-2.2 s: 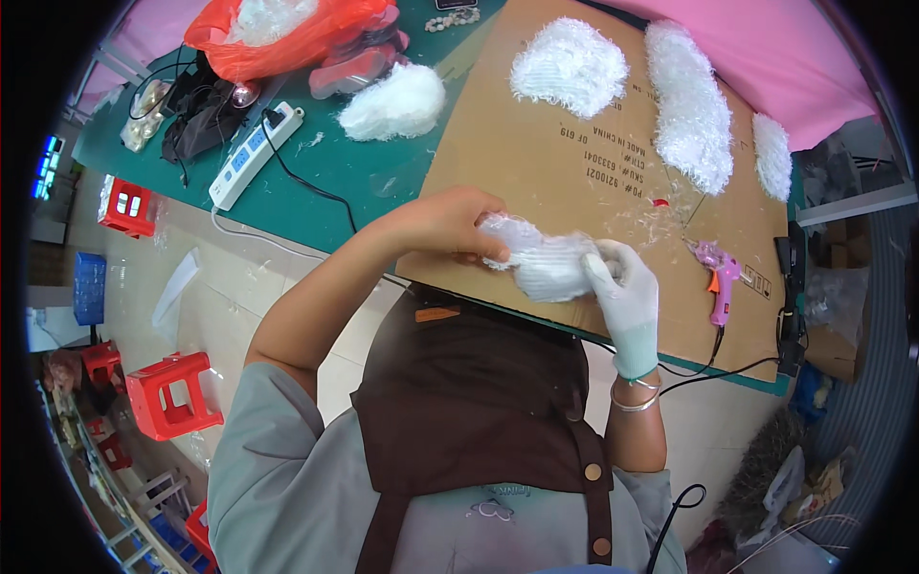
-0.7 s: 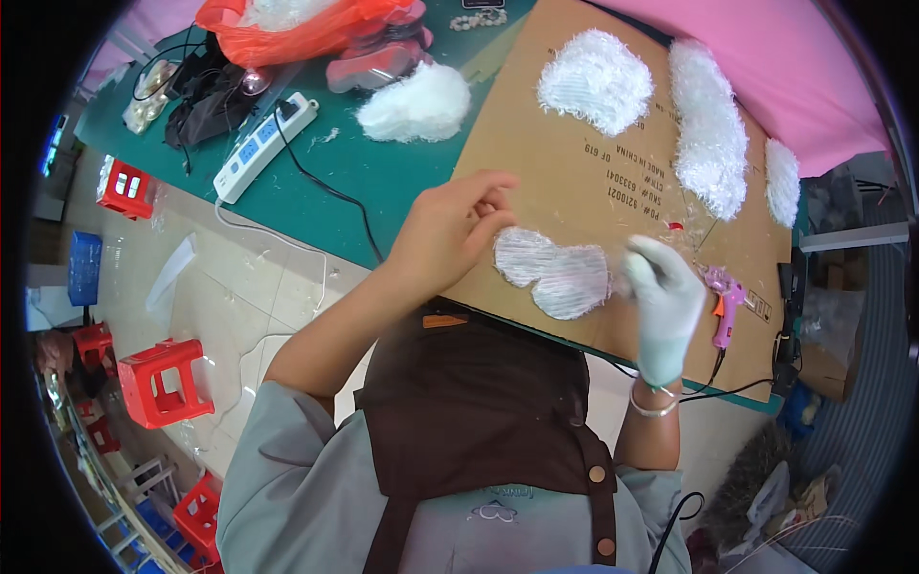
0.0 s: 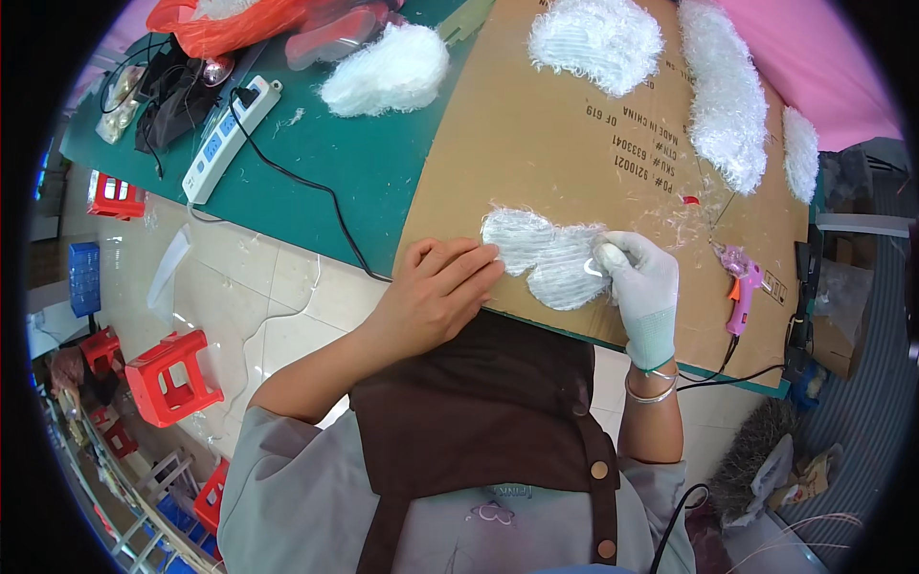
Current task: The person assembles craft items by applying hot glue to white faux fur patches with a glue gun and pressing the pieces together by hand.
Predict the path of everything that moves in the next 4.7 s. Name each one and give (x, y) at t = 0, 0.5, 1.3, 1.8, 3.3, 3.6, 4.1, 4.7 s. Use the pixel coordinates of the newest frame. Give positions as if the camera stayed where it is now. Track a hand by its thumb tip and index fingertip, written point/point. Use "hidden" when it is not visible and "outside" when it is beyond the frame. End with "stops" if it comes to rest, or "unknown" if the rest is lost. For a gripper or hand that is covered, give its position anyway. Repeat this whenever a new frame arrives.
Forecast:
pink hot glue gun: (745, 278) (745, 278) (745, 278) (745, 278) (579, 263) (580, 267) (605, 287) (588, 286)
right hand: (606, 249)/(598, 245) (605, 248)/(601, 244) (603, 255)/(602, 248) (607, 280)/(604, 255) (568, 290)/(584, 276) (570, 293)/(584, 280) (587, 313)/(611, 306) (576, 311)/(595, 298)

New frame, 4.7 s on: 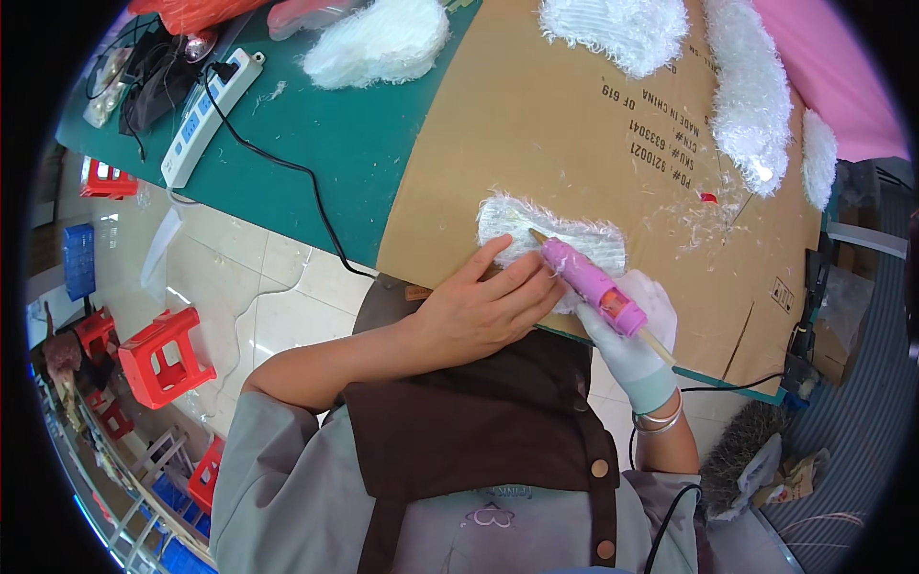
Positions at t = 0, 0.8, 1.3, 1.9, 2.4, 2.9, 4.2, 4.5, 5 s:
pink hot glue gun: (592, 284) (648, 306) (629, 305) (645, 319) (643, 324) (643, 350) (596, 368) (589, 361) (581, 355)
right hand: (577, 310)/(598, 297) (620, 319)/(639, 319) (608, 322)/(630, 322) (616, 332)/(637, 321) (618, 335)/(640, 337) (618, 356)/(635, 348) (583, 372)/(598, 366) (566, 371)/(586, 357) (567, 370)/(585, 360)

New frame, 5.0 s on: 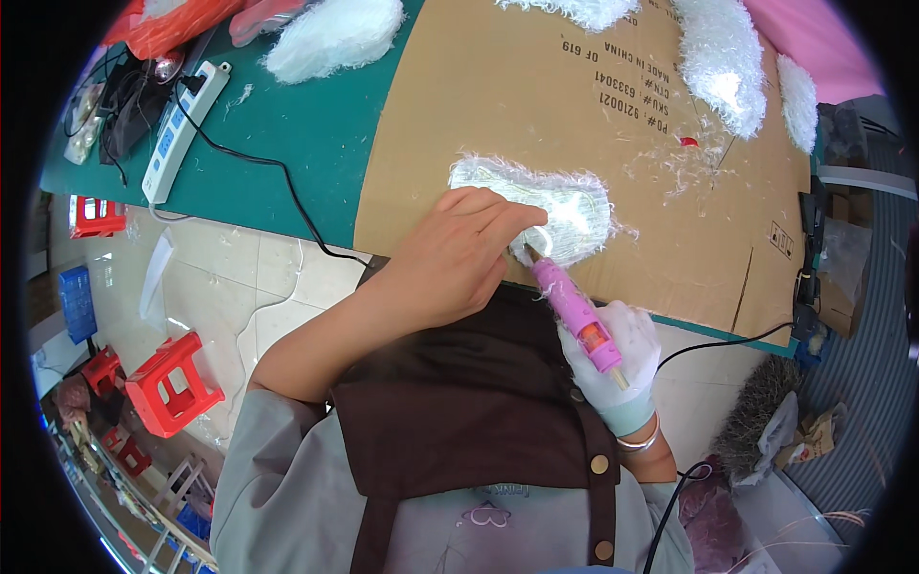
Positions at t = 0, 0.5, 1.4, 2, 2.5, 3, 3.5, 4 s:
pink hot glue gun: (577, 314) (591, 309) (583, 301) (699, 116) (517, 95) (610, 83) (686, 116) (673, 137)
left hand: (493, 251)/(540, 220) (475, 244)/(541, 210) unknown
right hand: (567, 337)/(584, 322) (580, 323)/(599, 306) (573, 314)/(596, 314) (689, 168)/(658, 140) (533, 139)/(502, 143) (605, 131)/(569, 122) (669, 148)/(634, 133) (659, 178)/(630, 152)

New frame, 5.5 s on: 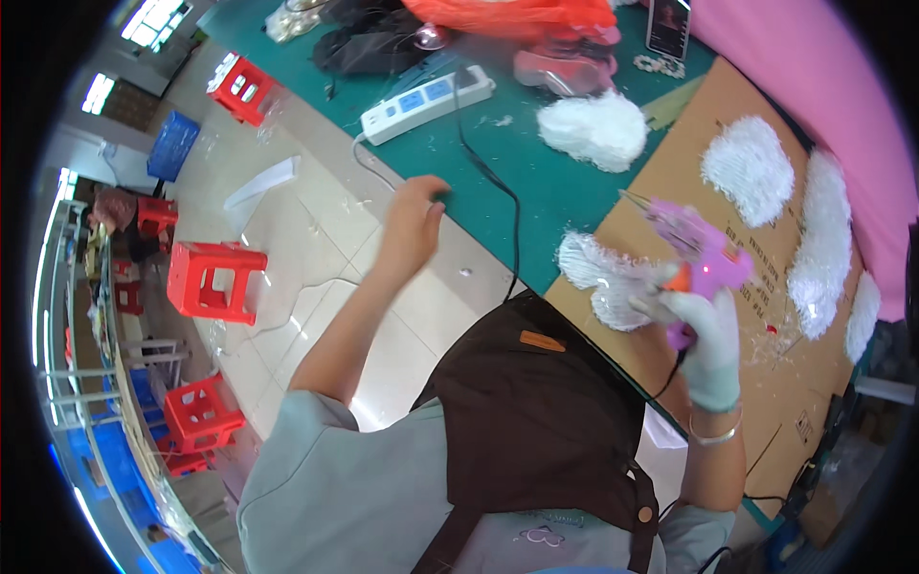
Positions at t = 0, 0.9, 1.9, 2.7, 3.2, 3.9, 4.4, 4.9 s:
white faux fur patch: (606, 278) (606, 278) (615, 282) (637, 296) stops
pink hot glue gun: (701, 254) (763, 357) (761, 353) (754, 362) (688, 366) (755, 286) (714, 269) (726, 262)
left hand: (430, 201)/(430, 182) (514, 247)/(513, 223) (611, 298)/(621, 261) (595, 331)/(636, 315) (603, 328)/(638, 316) (611, 327)/(639, 317) stops
right hand: (680, 304)/(664, 289) (741, 372)/(738, 350) (736, 373)/(732, 354) (735, 380)/(733, 360) (670, 383)/(686, 372) (733, 302)/(720, 288) (693, 296)/(683, 286) (701, 279)/(689, 272)

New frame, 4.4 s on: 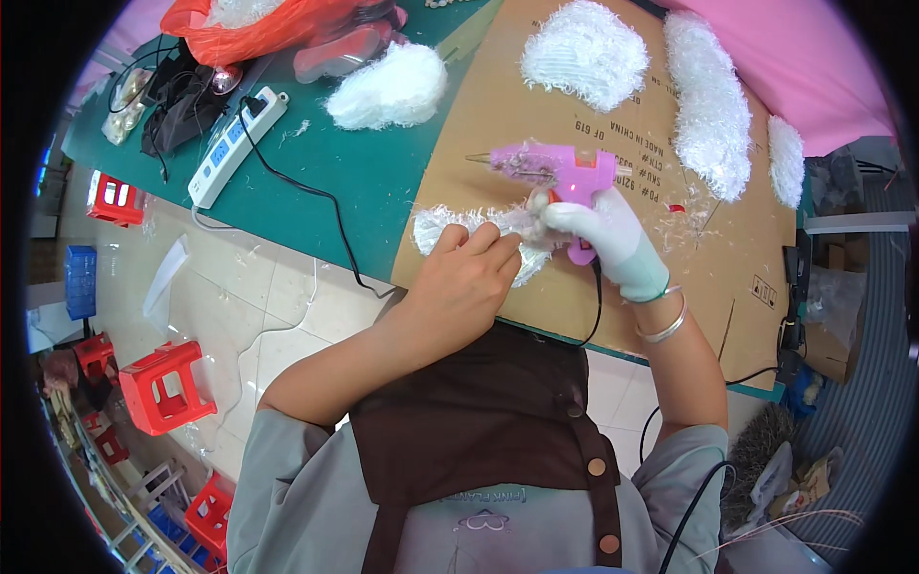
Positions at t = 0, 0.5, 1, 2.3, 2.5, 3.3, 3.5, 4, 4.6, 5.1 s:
pink hot glue gun: (566, 174) (580, 159) (617, 158) (613, 245) (588, 235) (558, 235) (572, 236) (558, 149) (641, 265) (545, 270)
left hand: (484, 283)/(510, 254) (485, 282)/(512, 253) (483, 282)/(512, 254) (463, 289)/(514, 248) (475, 267)/(499, 258) (433, 283)/(452, 254) (432, 284)/(452, 254) (461, 257)/(469, 248) (522, 345)/(531, 302) (484, 319)/(469, 270)
right hand: (550, 213)/(539, 206) (554, 191)/(541, 187) (591, 185)/(570, 187) (588, 274)/(572, 251) (562, 260)/(547, 239) (523, 263)/(518, 234) (548, 255)/(542, 232) (537, 178)/(528, 171) (623, 282)/(612, 266) (525, 297)/(542, 281)

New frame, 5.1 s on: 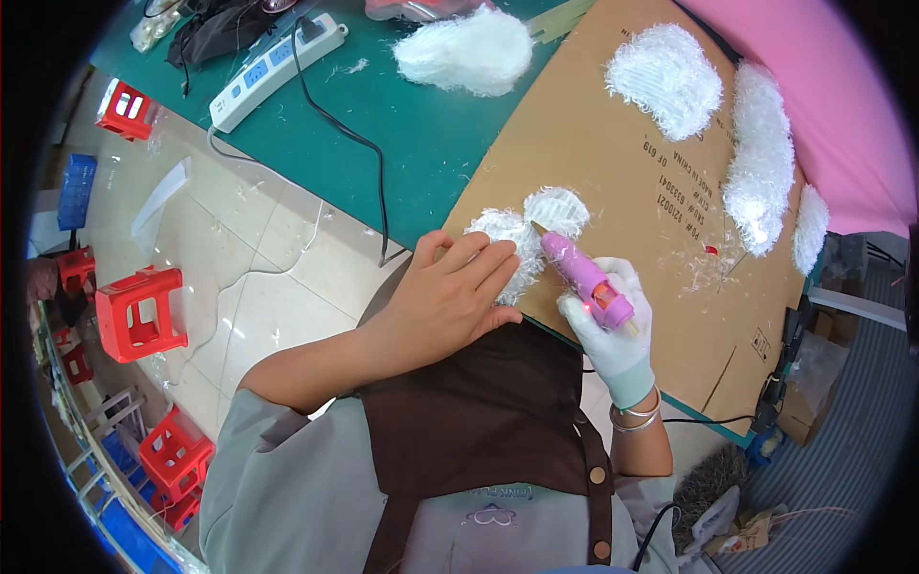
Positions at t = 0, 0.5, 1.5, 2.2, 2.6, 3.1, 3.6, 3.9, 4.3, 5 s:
pink hot glue gun: (586, 280) (593, 268) (617, 280) (681, 288) (624, 146) (637, 133) (643, 167) (653, 173) (640, 197) (643, 207)
left hand: (513, 315)/(510, 262) (509, 312)/(513, 265) (511, 305)/(512, 262) (473, 275)/(500, 241) (477, 266)/(513, 234) (483, 263)/(515, 231) (487, 266)/(524, 236) (490, 263)/(529, 238) (491, 261)/(533, 237) unknown
right hand: (560, 302)/(579, 290) (565, 289)/(587, 280) (584, 297)/(603, 288) (649, 306)/(649, 287) (616, 190)/(593, 152) (623, 179)/(594, 151) (622, 206)/(600, 188) (621, 216)/(606, 184) (607, 243)/(598, 215) (601, 255)/(591, 223)

